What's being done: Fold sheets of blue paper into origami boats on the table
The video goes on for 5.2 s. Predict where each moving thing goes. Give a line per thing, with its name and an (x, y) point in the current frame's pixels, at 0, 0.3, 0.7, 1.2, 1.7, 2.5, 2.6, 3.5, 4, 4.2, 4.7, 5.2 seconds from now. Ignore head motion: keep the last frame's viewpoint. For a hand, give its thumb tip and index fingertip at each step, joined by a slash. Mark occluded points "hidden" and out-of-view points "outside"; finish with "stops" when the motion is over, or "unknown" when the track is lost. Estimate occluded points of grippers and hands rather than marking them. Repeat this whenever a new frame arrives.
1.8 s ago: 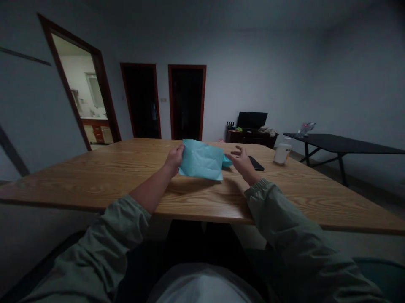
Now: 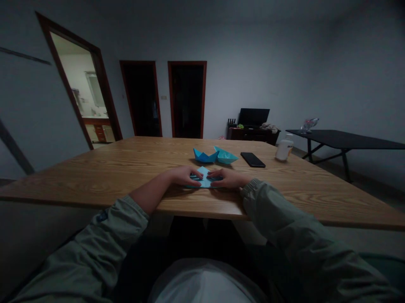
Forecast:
light blue origami paper: (204, 178) (204, 178) (203, 178) (203, 178) (203, 177) (203, 178) (203, 178) (207, 155) (193, 157) (200, 167) (208, 173) (206, 174)
left hand: (200, 187)/(203, 180) (192, 189)/(199, 179) (190, 174)/(193, 174) (189, 180)/(183, 174) (189, 180)/(185, 177) (190, 182)/(186, 177) (190, 183)/(184, 179) (190, 153)/(184, 152) (193, 152)/(194, 154) (200, 162)/(199, 159) (193, 184)/(198, 176) (189, 173)/(193, 171)
right hand: (212, 187)/(207, 179) (217, 191)/(209, 178) (217, 177)/(217, 179) (220, 176)/(221, 174) (220, 178)/(220, 176) (217, 179)/(220, 176) (216, 180)/(219, 176) (213, 161)/(218, 164) (199, 165)/(198, 158) (214, 160)/(214, 155) (222, 169)/(219, 166) (226, 183)/(224, 180)

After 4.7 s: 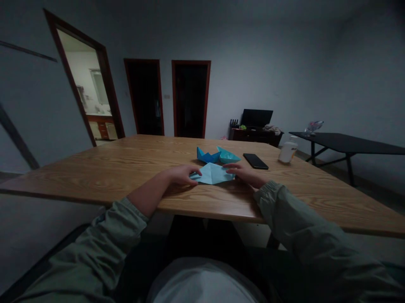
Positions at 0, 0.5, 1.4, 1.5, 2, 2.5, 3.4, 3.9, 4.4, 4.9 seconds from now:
light blue origami paper: (212, 174) (210, 175) (209, 174) (209, 174) (206, 174) (208, 168) (206, 182) (207, 181) (206, 182) (207, 186)
left hand: (196, 185)/(201, 177) (193, 173)/(196, 172) (193, 175)/(191, 175) (192, 174)/(192, 174) (199, 180)/(197, 175) (204, 162)/(201, 151) (202, 185)/(204, 182) (205, 176)/(205, 169) (203, 176)/(203, 169) (206, 183)/(201, 177)
right hand: (226, 170)/(223, 167) (229, 184)/(227, 181) (228, 178)/(230, 177) (227, 175)/(229, 178) (215, 183)/(213, 178) (213, 163)/(212, 165) (212, 185)/(211, 184) (213, 173)/(218, 179) (212, 175)/(213, 173) (207, 181)/(210, 180)

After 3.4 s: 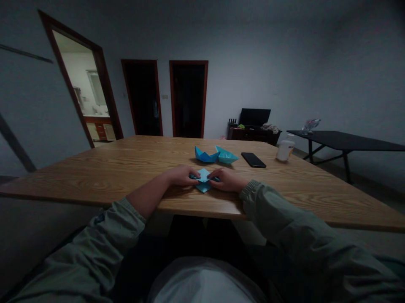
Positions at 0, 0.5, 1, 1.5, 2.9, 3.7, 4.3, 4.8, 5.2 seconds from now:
light blue origami paper: (203, 180) (204, 180) (203, 181) (204, 185) (201, 174) (206, 156) (207, 154) (204, 156) (204, 158)
left hand: (198, 184)/(201, 181) (201, 175)/(202, 167) (200, 174)/(200, 168) (203, 181)/(198, 176) (202, 179)/(201, 171) (211, 155)/(204, 149) (207, 156)/(204, 148) (196, 154)/(196, 151) (201, 153)/(199, 152)
right hand: (209, 183)/(208, 183) (209, 171)/(215, 178) (208, 174)/(210, 172) (204, 179)/(207, 178) unknown

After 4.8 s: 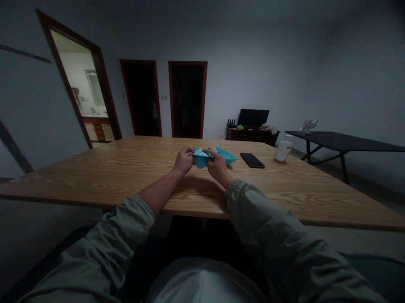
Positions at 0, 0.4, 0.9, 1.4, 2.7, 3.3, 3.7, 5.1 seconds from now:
light blue origami paper: (201, 157) (202, 159) (202, 157) (201, 166) (198, 169) (198, 167) (198, 163) (196, 159)
left hand: (194, 156)/(194, 153) (198, 154)/(197, 153) (203, 157)/(200, 154) (201, 170)/(202, 164) (192, 153)/(197, 156) (199, 160)/(201, 160) (196, 156)/(198, 157) (192, 146)/(201, 149)
right hand: (210, 158)/(203, 150) (213, 160)/(203, 152) (206, 156)/(205, 155) (205, 167)/(205, 168) (207, 166)/(202, 165) (206, 163)/(202, 156) (197, 168)/(199, 154) (195, 170)/(190, 161)

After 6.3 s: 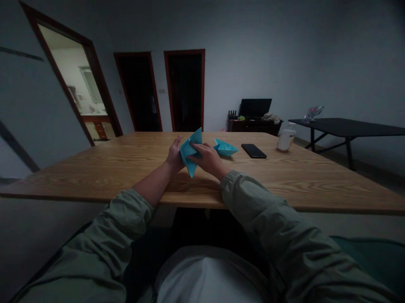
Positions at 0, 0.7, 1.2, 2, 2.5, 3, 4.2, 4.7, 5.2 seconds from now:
light blue origami paper: (191, 152) (192, 151) (193, 155) (193, 156) (190, 153) (187, 151) (189, 158) (177, 152) (178, 148)
left hand: (182, 136)/(199, 140) (186, 140)/(195, 141) (193, 143)/(199, 144) (197, 146)/(200, 145) unknown
right hand: (189, 157)/(188, 143) (190, 157)/(189, 145) (193, 158)/(191, 151) (195, 157)/(193, 155) (190, 162)/(189, 157) (194, 161)/(195, 162) (229, 150)/(227, 147) (232, 153)/(230, 151) (226, 164)/(226, 165)

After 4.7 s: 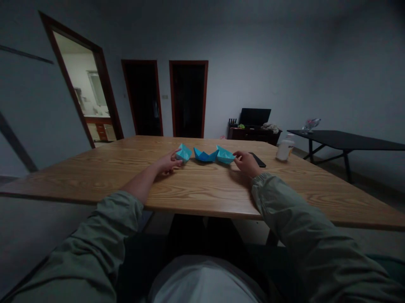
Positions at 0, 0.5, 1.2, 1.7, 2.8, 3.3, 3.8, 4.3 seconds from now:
light blue paper boat: (225, 156) (225, 155) (225, 155) (225, 155) (233, 141) (208, 143) (209, 144) (201, 140)
left hand: (182, 160)/(181, 155) (182, 166)/(176, 167) (182, 166)/(177, 166) (181, 165)/(176, 166) (195, 152)/(190, 154) (210, 145)/(205, 141) (211, 149)/(211, 146) (201, 135)/(197, 135)
right hand: (236, 158)/(233, 157) (229, 169)/(229, 170) (230, 169)/(230, 171) (229, 170)/(229, 171) (238, 148)/(236, 149) (218, 148)/(217, 150) (214, 149)/(215, 144) (213, 149)/(217, 141)

